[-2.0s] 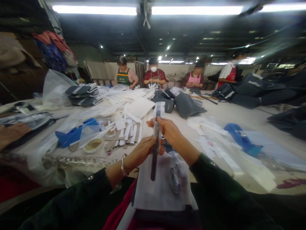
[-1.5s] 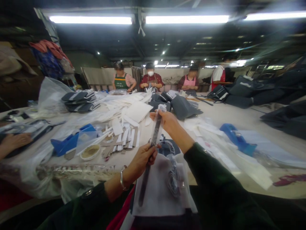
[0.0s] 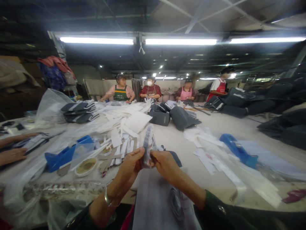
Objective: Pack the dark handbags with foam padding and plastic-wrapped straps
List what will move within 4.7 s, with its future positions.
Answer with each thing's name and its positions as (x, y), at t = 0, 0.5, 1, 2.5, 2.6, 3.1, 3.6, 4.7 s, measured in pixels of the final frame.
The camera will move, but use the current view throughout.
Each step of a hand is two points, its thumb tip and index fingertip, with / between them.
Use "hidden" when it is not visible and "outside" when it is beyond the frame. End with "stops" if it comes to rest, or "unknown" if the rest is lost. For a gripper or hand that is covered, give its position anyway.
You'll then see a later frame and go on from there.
plastic-wrapped dark strap: (148, 147) (151, 144) (152, 146) (150, 165) (149, 166) (152, 170) (154, 181) (154, 188)
left hand: (148, 148)/(152, 150) (151, 156)/(151, 147) (152, 149)/(158, 147) (155, 174)/(159, 175) (155, 172)/(160, 176) (154, 170)/(159, 177) (153, 183)/(160, 185) (156, 174)/(159, 179)
right hand: (156, 160)/(153, 164) (153, 155)/(155, 162) (157, 164)/(153, 170) (154, 193)/(146, 184) (154, 195)/(144, 183) (150, 199)/(144, 183) (150, 206)/(146, 189) (150, 202)/(146, 193)

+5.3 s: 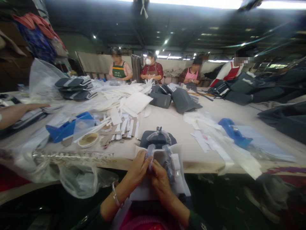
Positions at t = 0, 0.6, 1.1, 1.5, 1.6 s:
plastic-wrapped dark strap: (150, 158) (147, 160) (143, 169) (149, 171) (149, 172)
left hand: (150, 155)/(150, 155) (131, 214)/(141, 203) (139, 170)/(141, 165) (148, 168)/(148, 164) (148, 168)/(149, 166)
right hand: (151, 173)/(146, 172) (146, 173)/(140, 168) (148, 175)/(140, 168) (149, 174)/(145, 169) (151, 176)/(147, 171)

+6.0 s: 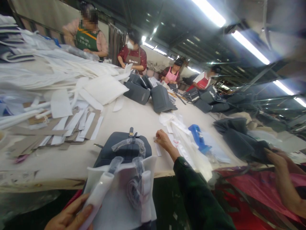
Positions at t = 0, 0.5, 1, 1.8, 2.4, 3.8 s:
plastic-wrapped dark strap: hidden hidden hidden (94, 196) (95, 195) (80, 209)
white paper strip: (158, 147) (158, 148) (155, 137) (123, 208) (95, 192) (76, 204)
right hand: (157, 140)/(157, 138) (156, 140)/(157, 139) (162, 129)/(161, 130) (134, 217)/(134, 222) (99, 197)/(102, 196) (89, 193)/(85, 204)

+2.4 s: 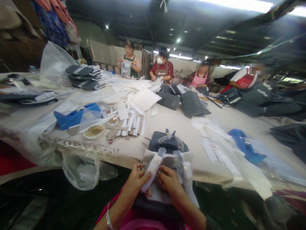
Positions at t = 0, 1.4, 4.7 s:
plastic-wrapped dark strap: (153, 169) (146, 174) (161, 167)
white paper strip: (152, 167) (145, 170) (162, 164)
left hand: (152, 172)/(145, 168) (151, 173)/(153, 164) (159, 175)/(154, 173)
right hand: (155, 171)/(155, 173) (150, 166)/(149, 171) (215, 166)/(214, 173)

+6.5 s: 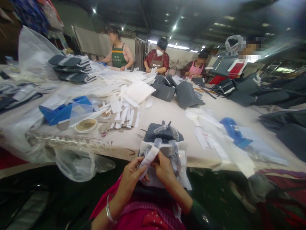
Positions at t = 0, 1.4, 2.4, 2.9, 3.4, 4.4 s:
dark handbag with white foam padding: (164, 155) (163, 153) (173, 158) stops
plastic-wrapped dark strap: (149, 158) (154, 153) stops
small hang tag with string: hidden hidden hidden (107, 105) (102, 94) (162, 126)
left hand: (148, 164)/(148, 159) (164, 132)/(168, 123) (133, 129)/(135, 129) (112, 111)/(111, 110) (105, 87)/(104, 89) (158, 95)/(154, 100)
right hand: (154, 165)/(151, 157) (177, 132)/(176, 126) unknown

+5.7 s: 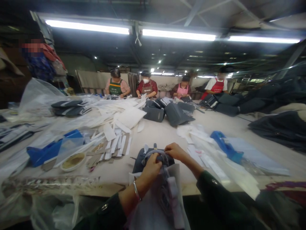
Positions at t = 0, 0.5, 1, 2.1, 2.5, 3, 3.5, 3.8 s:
small hang tag with string: (164, 155) (165, 155) (166, 155) (171, 154) (176, 157) (166, 158) (164, 162) (171, 169)
right hand: (167, 153)/(165, 154) (166, 155)/(165, 157) (168, 157)/(165, 159) (169, 154)/(169, 156) (178, 156)/(171, 151) (168, 159)/(170, 160) (166, 162)/(167, 166) (168, 170)/(164, 161)

